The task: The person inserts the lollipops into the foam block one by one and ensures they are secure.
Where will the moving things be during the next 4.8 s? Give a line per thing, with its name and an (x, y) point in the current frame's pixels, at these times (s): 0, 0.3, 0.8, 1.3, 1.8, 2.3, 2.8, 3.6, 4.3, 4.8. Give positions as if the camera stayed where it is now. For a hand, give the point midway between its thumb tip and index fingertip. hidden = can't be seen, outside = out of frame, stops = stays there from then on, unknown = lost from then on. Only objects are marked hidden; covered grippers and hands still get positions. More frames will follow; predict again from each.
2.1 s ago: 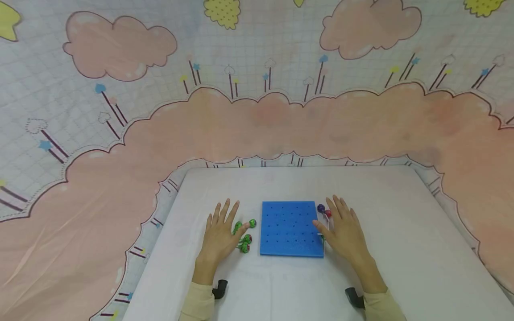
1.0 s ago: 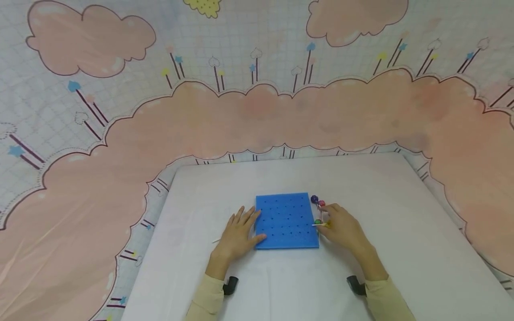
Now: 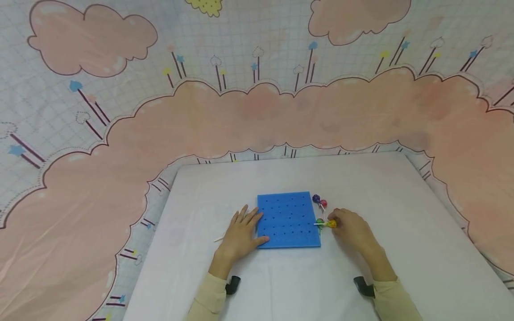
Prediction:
yellow lollipop: (332, 224) (331, 224) (332, 221) (331, 215) (328, 209) (324, 203) (323, 198) (318, 194) (313, 191) (310, 189)
right hand: (325, 225) (325, 224) (324, 223) (324, 216) (320, 209) (317, 202) (316, 199) (310, 193) (305, 191) (302, 189)

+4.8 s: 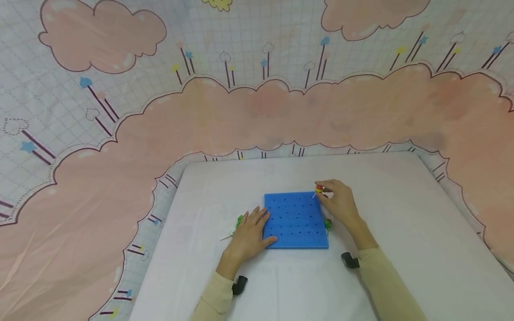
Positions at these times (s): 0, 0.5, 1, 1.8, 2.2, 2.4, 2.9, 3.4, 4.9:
right hand: (311, 189) (309, 188) (308, 188) (306, 189) (305, 190) (304, 190) (305, 188) (310, 184) (319, 197)

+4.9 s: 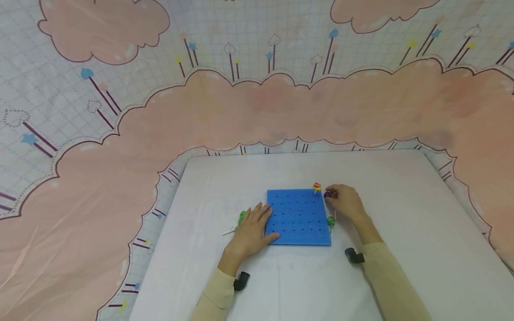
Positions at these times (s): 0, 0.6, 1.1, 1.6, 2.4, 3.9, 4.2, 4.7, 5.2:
purple lollipop: (329, 194) (329, 193) (329, 188) (325, 185) (320, 188) (317, 195) stops
right hand: (323, 194) (321, 193) (321, 188) (319, 184) (313, 189) (309, 197) stops

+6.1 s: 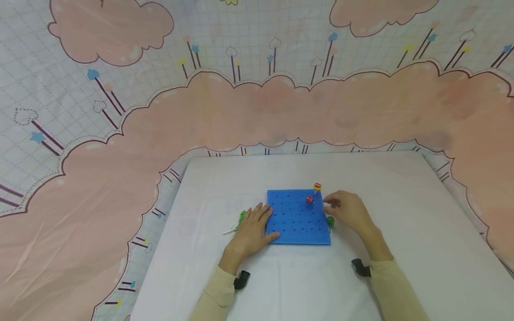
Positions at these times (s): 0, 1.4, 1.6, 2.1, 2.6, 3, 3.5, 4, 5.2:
green lollipop: (330, 221) (331, 219) (331, 216) (330, 211) (325, 203) (322, 201) (321, 201) (319, 203) (315, 208)
right hand: (318, 205) (324, 220) (324, 218) (322, 211) (318, 203) (317, 200) (315, 201) (313, 204) (308, 210)

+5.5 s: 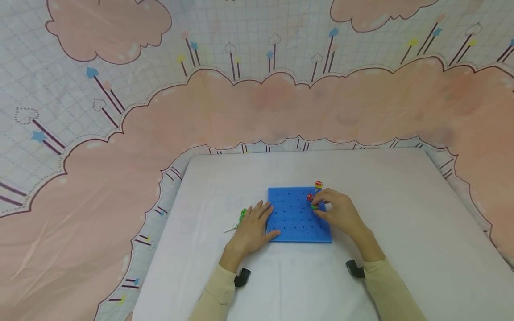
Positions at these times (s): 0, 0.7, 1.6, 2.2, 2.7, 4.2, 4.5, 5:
pink lollipop: (336, 199) (336, 199) (336, 199) (336, 201) (328, 193) (306, 191) stops
right hand: (308, 209) (321, 195) (327, 199) (327, 202) (319, 196) (298, 194) stops

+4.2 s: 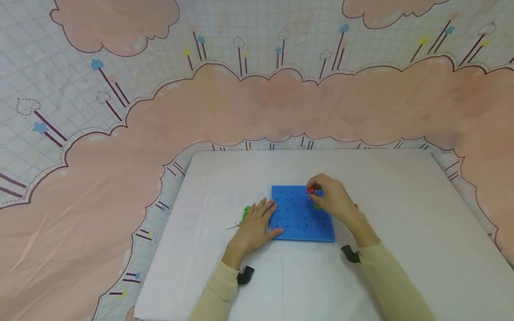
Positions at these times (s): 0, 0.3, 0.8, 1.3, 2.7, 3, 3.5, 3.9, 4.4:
right hand: (303, 193) (303, 193) (304, 194) (304, 195) (304, 190) (316, 187) (343, 191) (348, 204) (346, 208)

